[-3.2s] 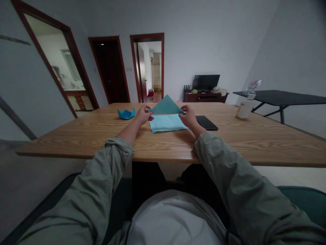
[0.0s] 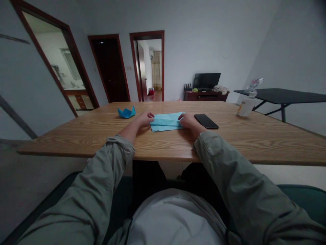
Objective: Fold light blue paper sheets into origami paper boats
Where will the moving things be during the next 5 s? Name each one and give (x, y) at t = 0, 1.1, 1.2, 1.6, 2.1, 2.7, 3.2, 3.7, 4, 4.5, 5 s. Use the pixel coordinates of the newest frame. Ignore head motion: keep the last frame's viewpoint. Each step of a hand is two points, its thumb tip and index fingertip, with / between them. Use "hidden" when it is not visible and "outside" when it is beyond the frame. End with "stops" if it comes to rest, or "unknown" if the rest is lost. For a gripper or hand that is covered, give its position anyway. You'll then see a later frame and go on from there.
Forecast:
folded light blue paper sheet: (166, 122) (166, 123) (166, 123) (163, 123) (163, 125) (163, 124) (161, 111) (164, 110) (166, 116) (165, 113) (167, 109)
left hand: (153, 121)/(154, 118) (153, 123)/(155, 121) (153, 124)/(154, 121) (155, 121)/(155, 119) (165, 124)/(161, 121) (158, 127)/(158, 123) (160, 112)/(153, 103) (163, 113)/(164, 108) (157, 114)/(161, 109) (161, 115)/(159, 106) (166, 114)/(163, 112)
right hand: (182, 123)/(179, 121) (181, 123)/(178, 120) (181, 123)/(178, 120) (169, 122)/(168, 119) (162, 126)/(165, 120) (168, 128)/(168, 120) (168, 115)/(165, 116) (169, 114)/(166, 113) (175, 116)/(170, 110) (175, 113)/(173, 108) (172, 114)/(173, 112)

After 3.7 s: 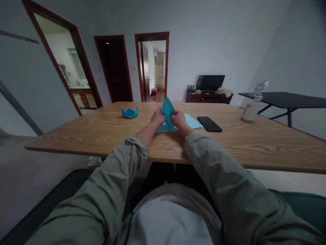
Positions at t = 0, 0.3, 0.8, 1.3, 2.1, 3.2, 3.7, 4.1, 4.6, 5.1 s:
left hand: (166, 114)/(167, 109) (161, 115)/(164, 110) (165, 116)/(163, 107) (169, 116)/(166, 113) (167, 111)/(163, 115) (167, 106)/(167, 110) (168, 108)/(168, 110) (169, 107)/(170, 112) (171, 112)/(169, 110) (173, 113)/(171, 107)
right hand: (172, 115)/(169, 114) (179, 118)/(174, 111) (179, 115)/(176, 110) (175, 115)/(176, 113) (174, 117)/(177, 108) (169, 118)/(164, 114) (172, 113)/(172, 105) (166, 118)/(169, 108) (174, 113)/(171, 116) (170, 115)/(168, 109)

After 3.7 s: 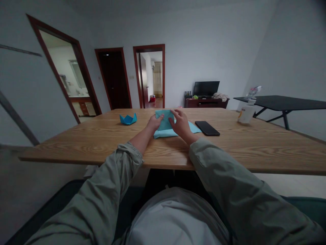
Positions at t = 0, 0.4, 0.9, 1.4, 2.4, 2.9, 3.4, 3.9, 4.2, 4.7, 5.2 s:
folded light blue paper sheet: (164, 120) (167, 119) (171, 116) (168, 118) (168, 121) (168, 120) (167, 121) (167, 127) stops
left hand: (165, 114)/(166, 116) (167, 113)/(168, 118) (169, 117)/(167, 116) (170, 119)/(168, 113) (167, 120)/(167, 117) (163, 119)/(165, 114) (165, 120)/(162, 113) (168, 126)/(167, 123) (167, 129)/(168, 126) stops
right hand: (169, 119)/(170, 111) (164, 124)/(167, 114) (171, 118)/(169, 121) (168, 121)/(166, 115) (170, 120)/(168, 117) (175, 122)/(169, 114) (173, 124)/(168, 114) (169, 126)/(169, 128) (170, 129)/(169, 129) stops

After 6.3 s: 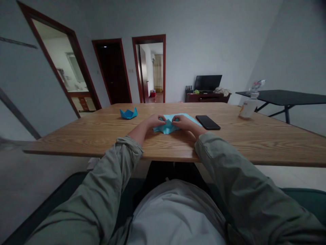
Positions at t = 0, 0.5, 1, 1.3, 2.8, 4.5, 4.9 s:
left hand: (165, 124)/(166, 122) (159, 125)/(163, 125) (157, 125)/(162, 125) stops
right hand: (172, 123)/(172, 124) (174, 123)/(173, 124) (176, 123)/(174, 124) (176, 123)/(174, 124) (178, 124)/(174, 126) (169, 130)/(168, 130) (169, 129)/(168, 129)

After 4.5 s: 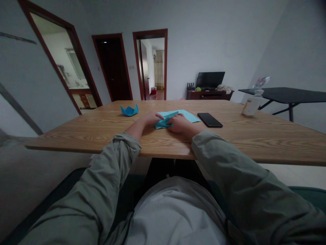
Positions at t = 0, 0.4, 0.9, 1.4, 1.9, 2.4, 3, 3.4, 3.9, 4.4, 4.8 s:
folded light blue paper sheet: (166, 120) (166, 121) (168, 120) (167, 122) (167, 122) (167, 122) (167, 121) (167, 119) (169, 112) (169, 109) (169, 108)
left hand: (157, 122)/(163, 120) (157, 122)/(164, 121) (164, 124)/(165, 123) (164, 124)/(166, 123) (165, 125)/(166, 124) (163, 124)/(166, 123) (164, 122)/(166, 120) (162, 124)/(162, 118) (164, 118)/(158, 104) (168, 114)/(165, 113) (166, 112)/(163, 112)
right hand: (170, 128)/(169, 127) (170, 127)/(169, 127) (171, 125)/(170, 127) (170, 123)/(168, 116) (170, 124)/(166, 117) (172, 124)/(167, 116) (173, 123)/(168, 114) (174, 122)/(169, 116) (174, 113)/(172, 113) stops

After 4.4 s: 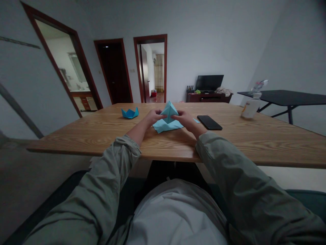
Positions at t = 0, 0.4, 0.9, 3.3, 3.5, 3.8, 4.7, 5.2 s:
folded light blue paper sheet: (169, 112) (169, 111) (169, 112) (163, 104) (163, 105) stops
left hand: (168, 117)/(165, 116) (166, 114)/(163, 114) (164, 110)/(161, 112) unknown
right hand: (171, 117)/(170, 115) (173, 115)/(173, 116) (173, 112)/(174, 116) (168, 109)/(169, 101) (166, 109)/(167, 106) (165, 110)/(164, 109) stops

